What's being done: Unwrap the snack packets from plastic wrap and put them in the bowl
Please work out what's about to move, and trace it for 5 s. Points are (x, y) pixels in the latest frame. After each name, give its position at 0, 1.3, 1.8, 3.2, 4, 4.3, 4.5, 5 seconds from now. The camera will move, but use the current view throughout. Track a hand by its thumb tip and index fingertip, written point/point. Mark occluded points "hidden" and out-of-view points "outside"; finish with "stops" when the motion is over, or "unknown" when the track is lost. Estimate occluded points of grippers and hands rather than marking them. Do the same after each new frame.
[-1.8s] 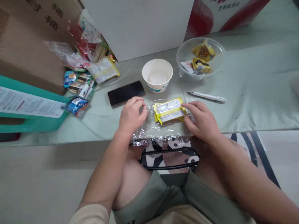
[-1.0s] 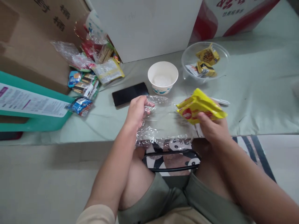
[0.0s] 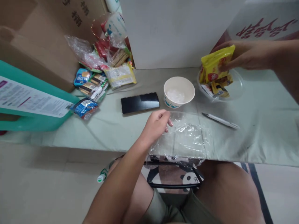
yellow snack packets: (217, 63) (212, 68) stops
clear plastic wrap: (180, 140) (181, 138) (178, 137) (176, 135) (183, 128) (184, 122) (184, 125) (181, 127)
left hand: (169, 113)/(170, 124) (171, 112)/(169, 124) (168, 111)/(166, 122) (156, 110)/(153, 113) (160, 108)/(155, 98) (159, 107)/(156, 98) (165, 124)/(163, 118) (155, 101)/(156, 106)
right hand: (227, 49)/(216, 66) (222, 59)/(221, 49) (214, 107)/(213, 92) (206, 123)/(206, 124) (225, 112)/(225, 115) (232, 113)/(232, 114) (232, 113)/(234, 114) (231, 112)/(231, 112)

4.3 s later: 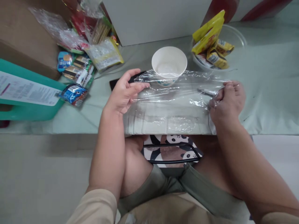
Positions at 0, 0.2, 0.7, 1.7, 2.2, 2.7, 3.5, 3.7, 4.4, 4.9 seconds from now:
clear plastic wrap: (175, 100) (175, 103) (172, 105) (185, 94) (198, 89) (198, 93) (193, 102) (184, 98) (175, 118) (184, 96)
left hand: (145, 84)/(143, 76) (154, 102)/(152, 97) (142, 79)/(144, 85) (156, 109)/(155, 109) (162, 104)/(158, 110) (152, 99)/(153, 97) (152, 97)/(153, 82) (149, 98)/(149, 84) (157, 104)/(160, 97) (189, 110)/(183, 108)
right hand: (227, 84)/(226, 85) (227, 85)/(228, 85) (226, 84)/(226, 84) (237, 87)/(242, 88) (240, 96)/(260, 82) (259, 98)/(264, 92) (221, 102)/(250, 79) (216, 102)/(233, 81) (180, 118)/(184, 121) (202, 95)/(194, 100)

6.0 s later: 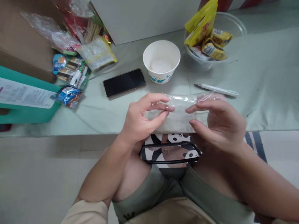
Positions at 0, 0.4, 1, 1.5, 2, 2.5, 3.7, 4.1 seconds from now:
clear plastic wrap: (183, 109) (180, 105) (182, 108) (180, 108) (173, 98) (173, 97) (173, 93) (177, 95)
left hand: (167, 112)/(169, 102) (159, 109)/(167, 97) (167, 113)/(164, 91) (174, 111)/(172, 106) (168, 99)/(166, 98) (167, 102)/(167, 101) (156, 98)/(154, 88) (180, 100)/(177, 91)
right hand: (189, 121)/(191, 108) (191, 118)/(191, 111) (196, 117)/(210, 99) (190, 107)/(202, 88) (177, 100)/(181, 104) (178, 99)/(176, 100) (178, 102)/(184, 103) (175, 105)/(172, 105)

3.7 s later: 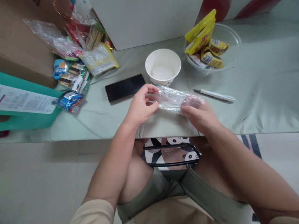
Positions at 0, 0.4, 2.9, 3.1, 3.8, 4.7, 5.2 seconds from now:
yellow snack packets with white backs: (100, 60) (100, 60) hidden (172, 92) (158, 96) (167, 102) (166, 103)
clear plastic wrap: (100, 60) (100, 60) hidden (172, 92) (158, 96) (169, 103) (168, 103)
white utility knife: (215, 95) (215, 95) (215, 95) (215, 95) (210, 103) (184, 107) (172, 108)
left hand: (158, 104)/(157, 94) (183, 107)/(179, 98) (141, 103)/(134, 75) (169, 112)/(156, 78) (157, 93)/(148, 85) (165, 108)/(163, 95) (165, 109)/(163, 94)
right hand: (179, 108)/(186, 109) (178, 112)/(174, 111) unknown

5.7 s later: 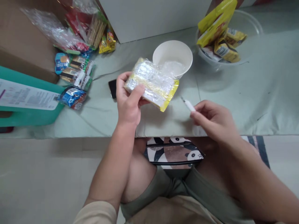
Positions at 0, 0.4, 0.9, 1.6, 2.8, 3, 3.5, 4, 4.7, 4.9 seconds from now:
yellow snack packets with white backs: (152, 83) (179, 105) (177, 107) (179, 103) (180, 103) (178, 105) (177, 107) (177, 107) (179, 108) (181, 110)
clear plastic wrap: (152, 82) (179, 104) (176, 106) (187, 102) (178, 102) (175, 100) (173, 104) (177, 109) (182, 115) (183, 114)
white utility knife: (190, 106) (207, 92) (215, 93) stops
left hand: (147, 82)/(136, 76) (177, 108)/(165, 100) (163, 102)/(165, 99) (159, 100)/(157, 103) (161, 106)/(161, 98) (151, 93)/(154, 96) (144, 80)/(144, 85) (142, 73)/(143, 81) (175, 116)/(171, 115) (171, 125)/(171, 130)
right hand: (190, 111)/(194, 114) (206, 95)/(208, 92) (188, 111)/(181, 93) (221, 98)/(223, 100) (191, 106)/(187, 101) (194, 104)/(187, 95) (202, 110)/(192, 111) (189, 141)/(193, 150) (203, 122)/(199, 120) (204, 118)/(195, 106)

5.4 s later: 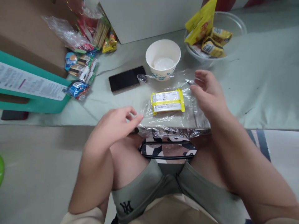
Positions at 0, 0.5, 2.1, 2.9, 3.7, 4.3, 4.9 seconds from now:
yellow snack packets with white backs: (168, 102) (165, 102) outside (225, 8) stops
clear plastic wrap: (172, 107) (167, 106) (161, 106) (160, 105) (154, 106) (147, 96) (168, 95)
left hand: (144, 116)/(139, 119) (146, 100)/(142, 107) (142, 87)/(138, 94) (142, 86)/(138, 93) (140, 84)/(137, 89) (131, 81)/(128, 87) (137, 72)/(138, 78)
right hand: (192, 86)/(191, 71) (168, 111)/(162, 94) (221, 11)/(227, 11) outside (171, 125)/(172, 99) (171, 108)/(168, 95) (211, 73)/(199, 77)

